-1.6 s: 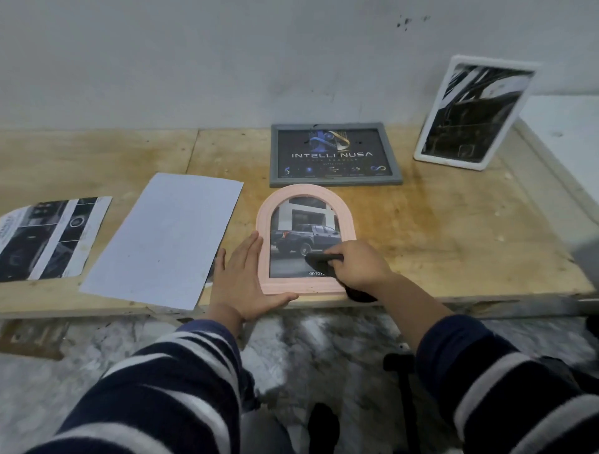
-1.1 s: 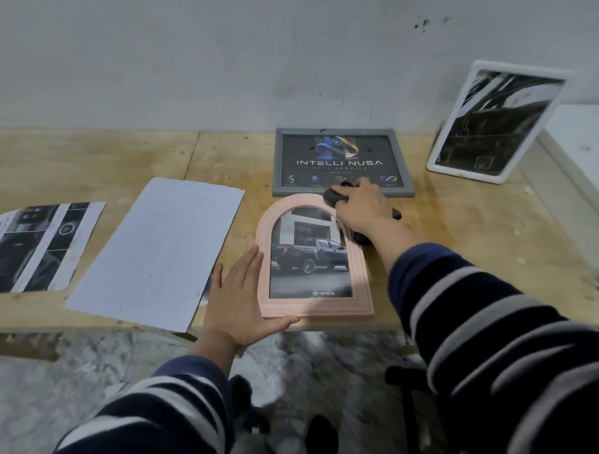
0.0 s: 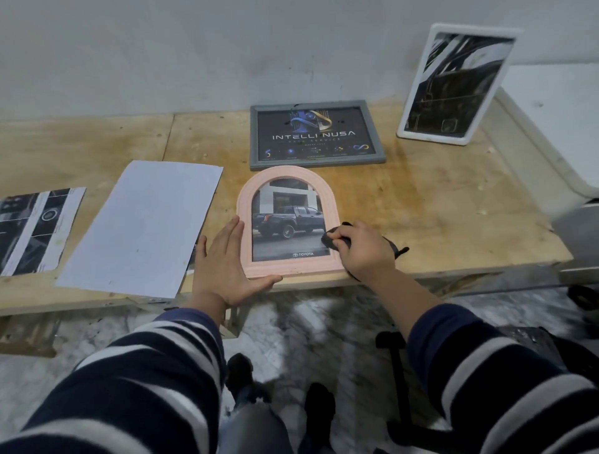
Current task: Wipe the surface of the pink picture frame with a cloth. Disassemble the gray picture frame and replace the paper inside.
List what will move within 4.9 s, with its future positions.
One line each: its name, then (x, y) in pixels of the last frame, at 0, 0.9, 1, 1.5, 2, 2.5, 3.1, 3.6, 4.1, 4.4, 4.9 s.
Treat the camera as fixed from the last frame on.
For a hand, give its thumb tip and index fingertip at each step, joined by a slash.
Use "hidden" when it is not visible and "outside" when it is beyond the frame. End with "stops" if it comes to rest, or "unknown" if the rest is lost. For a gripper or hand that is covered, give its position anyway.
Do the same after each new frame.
pink arched picture frame: (288, 221) (287, 221) (286, 222) (282, 223) (280, 225) (286, 224) (228, 160) (156, 82) (164, 83) (159, 81) (155, 81)
black cloth: (337, 240) (314, 264) (308, 264) (282, 264) (324, 296) (356, 280) (319, 233) (244, 216) (254, 229) stops
left hand: (278, 274)/(240, 222) (254, 236)/(235, 216) (253, 235)/(235, 218) (236, 223)/(238, 218) (238, 224)/(239, 220) (240, 221)/(240, 224) (165, 170)/(176, 167) (98, 88)/(104, 81) (118, 92)/(123, 82) (113, 90)/(119, 79) (137, 93)/(125, 93)
right hand: (337, 237)/(329, 234) (309, 269)/(304, 265) (301, 269)/(296, 265) (263, 269)/(259, 263) (301, 257)/(288, 257) (342, 235)/(340, 241) (299, 183)/(294, 199) (223, 161)/(226, 159) (219, 122)/(206, 98) (210, 121)/(206, 90) (237, 121)/(238, 101)

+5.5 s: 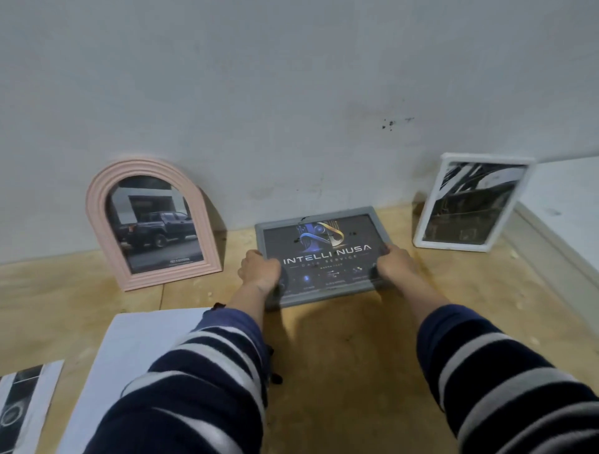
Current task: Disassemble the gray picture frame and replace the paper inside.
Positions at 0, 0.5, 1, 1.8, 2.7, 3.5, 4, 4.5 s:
gray picture frame: (325, 256) (329, 259) (330, 229) (360, 316) (357, 336) stops
brown backing board: hidden hidden hidden (364, 315) (363, 340) stops
Intelli Nusa printed sheet with white back: (325, 256) (328, 258) (330, 229) hidden hidden hidden hidden hidden
left hand: (269, 263)/(256, 255) (276, 242)/(261, 264) (245, 210)/(247, 236) (249, 298)/(265, 314) (442, 353)/(407, 316) (441, 345)/(416, 310) (448, 342)/(425, 318) (441, 344)/(424, 314)
right hand: (382, 259)/(383, 242) (395, 249)/(391, 251) (415, 198)/(393, 223) (468, 274)/(429, 299) (469, 353)/(454, 337) (456, 352)/(443, 331) (456, 332)/(446, 325) (449, 320)/(433, 304)

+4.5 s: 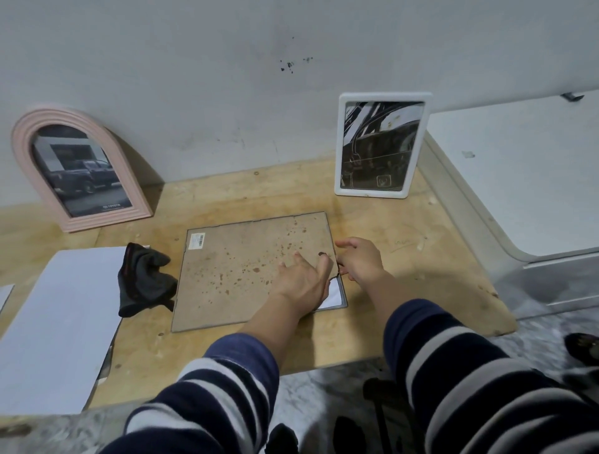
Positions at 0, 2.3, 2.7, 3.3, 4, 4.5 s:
brown backing board: (256, 271) (266, 265) (278, 267) (272, 269) (264, 273) (264, 273)
left hand: (323, 276)/(317, 251) (316, 238)/(295, 212) (311, 245)/(291, 208) (311, 239)/(291, 207) (287, 243)/(256, 218) (289, 244)/(256, 214)

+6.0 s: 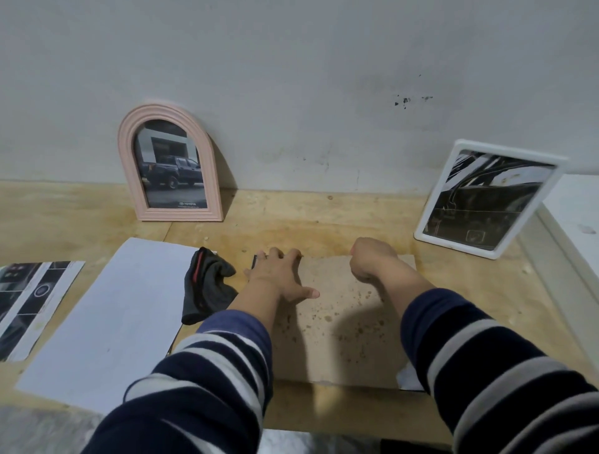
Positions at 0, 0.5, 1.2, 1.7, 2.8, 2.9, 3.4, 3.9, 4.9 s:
gray picture frame: (332, 321) (330, 322) (336, 319) (327, 334) stops
brown backing board: (332, 318) (330, 319) (335, 314) (335, 313) (535, 358) (543, 370) (531, 380) (519, 375) (519, 375)
Intelli Nusa printed sheet with white back: hidden hidden hidden outside outside outside outside outside (302, 453)
left hand: (319, 293)/(298, 254) (317, 292)/(304, 249) (312, 288)/(297, 246) (254, 260)/(221, 255) (444, 330)/(423, 300) (467, 335)/(434, 298) (478, 377)/(451, 340) (465, 339)/(439, 295) (279, 325)/(253, 305)
right hand: (370, 264)/(358, 261) (370, 265)/(361, 268) (394, 256)/(407, 253) (413, 258)/(410, 247) outside outside outside outside (402, 339)/(402, 329)

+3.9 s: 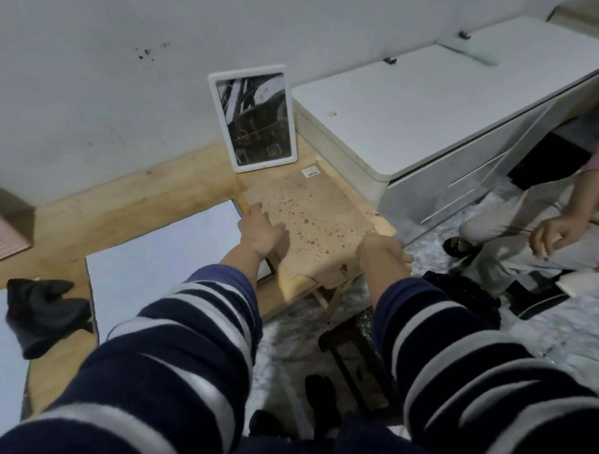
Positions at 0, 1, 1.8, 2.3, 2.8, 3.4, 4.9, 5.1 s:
Intelli Nusa printed sheet with white back: (167, 268) (179, 270) (106, 263) outside outside outside outside outside
white paper sheet: (9, 374) (9, 374) (9, 374) (9, 374) (9, 374) (9, 374) outside outside
left hand: (282, 221)/(258, 202) (138, 299)/(104, 299) (16, 343)/outside outside outside outside outside outside
right hand: (379, 240)/(397, 250) (245, 247)/(245, 241) (177, 216)/(175, 202) outside outside outside outside outside

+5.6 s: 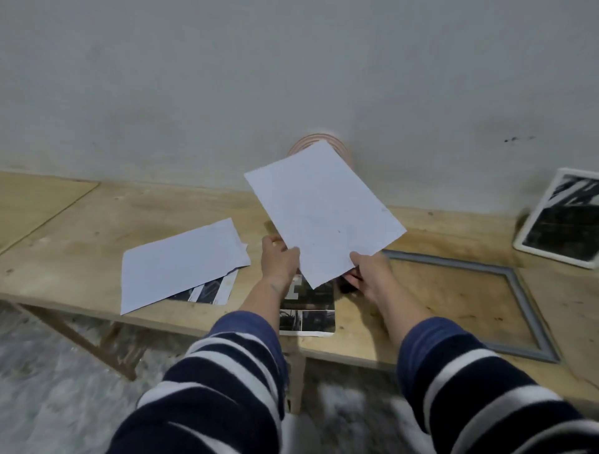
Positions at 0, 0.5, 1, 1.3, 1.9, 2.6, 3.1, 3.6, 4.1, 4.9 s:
brown backing board: (569, 314) (569, 314) (569, 314) (569, 314) (569, 314) (569, 314) (577, 340) outside (538, 296) (435, 298)
white paper sheet: (324, 211) (466, 247) (499, 298) (486, 302) (477, 300) (469, 301) stops
left hand: (294, 254)/(285, 239) (374, 244)/(339, 231) (410, 290)/(398, 274) (415, 307)/(395, 292) (422, 318)/(398, 301) (567, 334)/(551, 314) (582, 355)/(557, 335) outside/(577, 297) (534, 259)/(496, 250) (415, 281)/(385, 282)
right hand: (350, 258)/(351, 247) (506, 285)/(497, 280) (547, 310)/(544, 310) (539, 309)/(536, 289) (521, 323)/(513, 297) outside outside outside outside (546, 289)/(545, 280)

